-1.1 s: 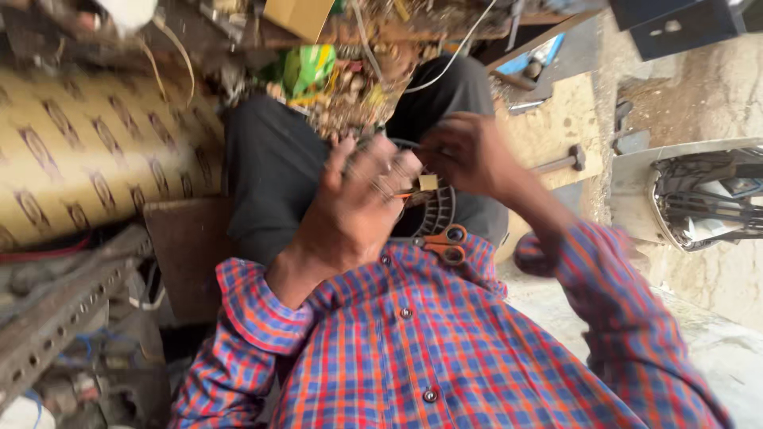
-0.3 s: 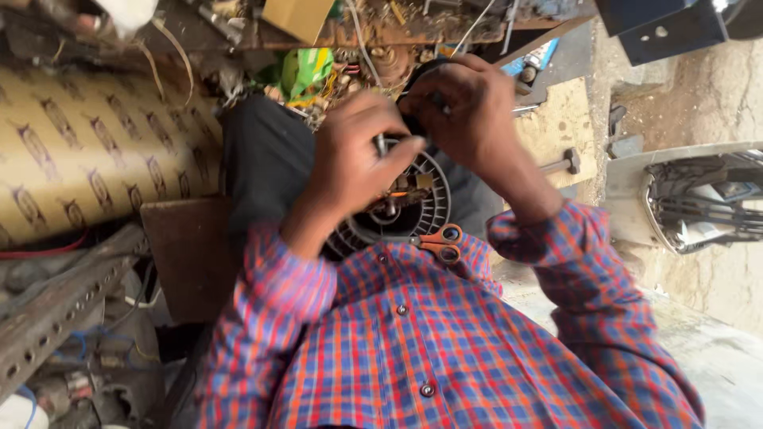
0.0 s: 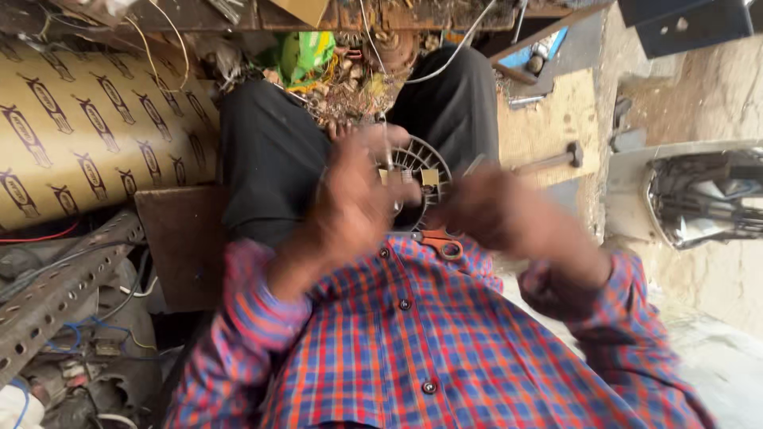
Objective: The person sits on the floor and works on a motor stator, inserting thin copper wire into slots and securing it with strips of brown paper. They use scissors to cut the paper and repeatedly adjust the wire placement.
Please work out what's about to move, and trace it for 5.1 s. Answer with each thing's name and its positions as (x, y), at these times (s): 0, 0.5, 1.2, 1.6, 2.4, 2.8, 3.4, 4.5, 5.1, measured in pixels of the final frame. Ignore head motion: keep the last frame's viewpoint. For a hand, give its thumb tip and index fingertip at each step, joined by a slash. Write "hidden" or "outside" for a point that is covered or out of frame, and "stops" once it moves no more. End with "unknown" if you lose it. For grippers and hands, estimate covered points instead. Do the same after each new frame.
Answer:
thin copper wire: (405, 187) (402, 191) (410, 191) (400, 185) (401, 189) (401, 191) (405, 178) (430, 194) hidden
small whitish strip: (475, 164) (466, 176) (454, 191) (466, 88) (459, 191) (467, 83) (472, 127) (487, 166) (475, 176)
left hand: (391, 178)/(392, 164) (397, 154)/(393, 143) (384, 159)/(381, 150) (411, 143)/(402, 134) (397, 164)/(398, 152) (406, 156)/(396, 143) (406, 163)/(400, 143) (382, 183)/(388, 171) (387, 167)/(385, 155)
right hand: (431, 220)/(421, 210) (422, 213)/(416, 205) (421, 232)/(421, 223) (427, 151)/(426, 148) (427, 224)/(426, 216) (411, 158)/(416, 140) (419, 196)/(426, 179) (441, 208)/(435, 198) (426, 219)/(426, 213)

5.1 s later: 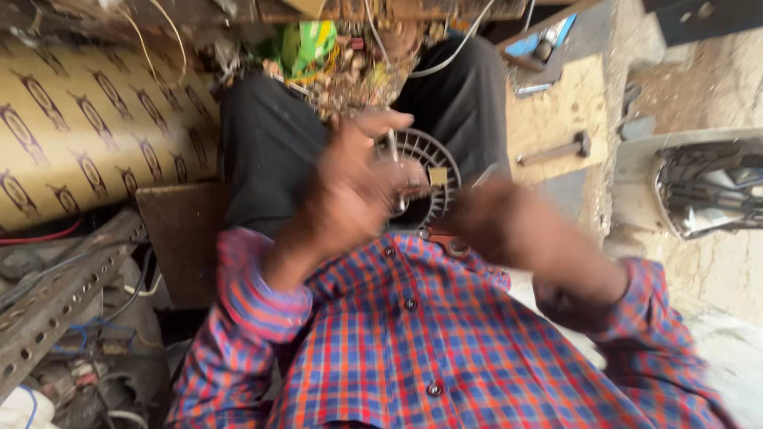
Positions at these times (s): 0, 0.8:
left hand: (394, 168)/(393, 155) (418, 188)/(419, 175)
right hand: (433, 219)/(434, 214) (429, 127)/(430, 123)

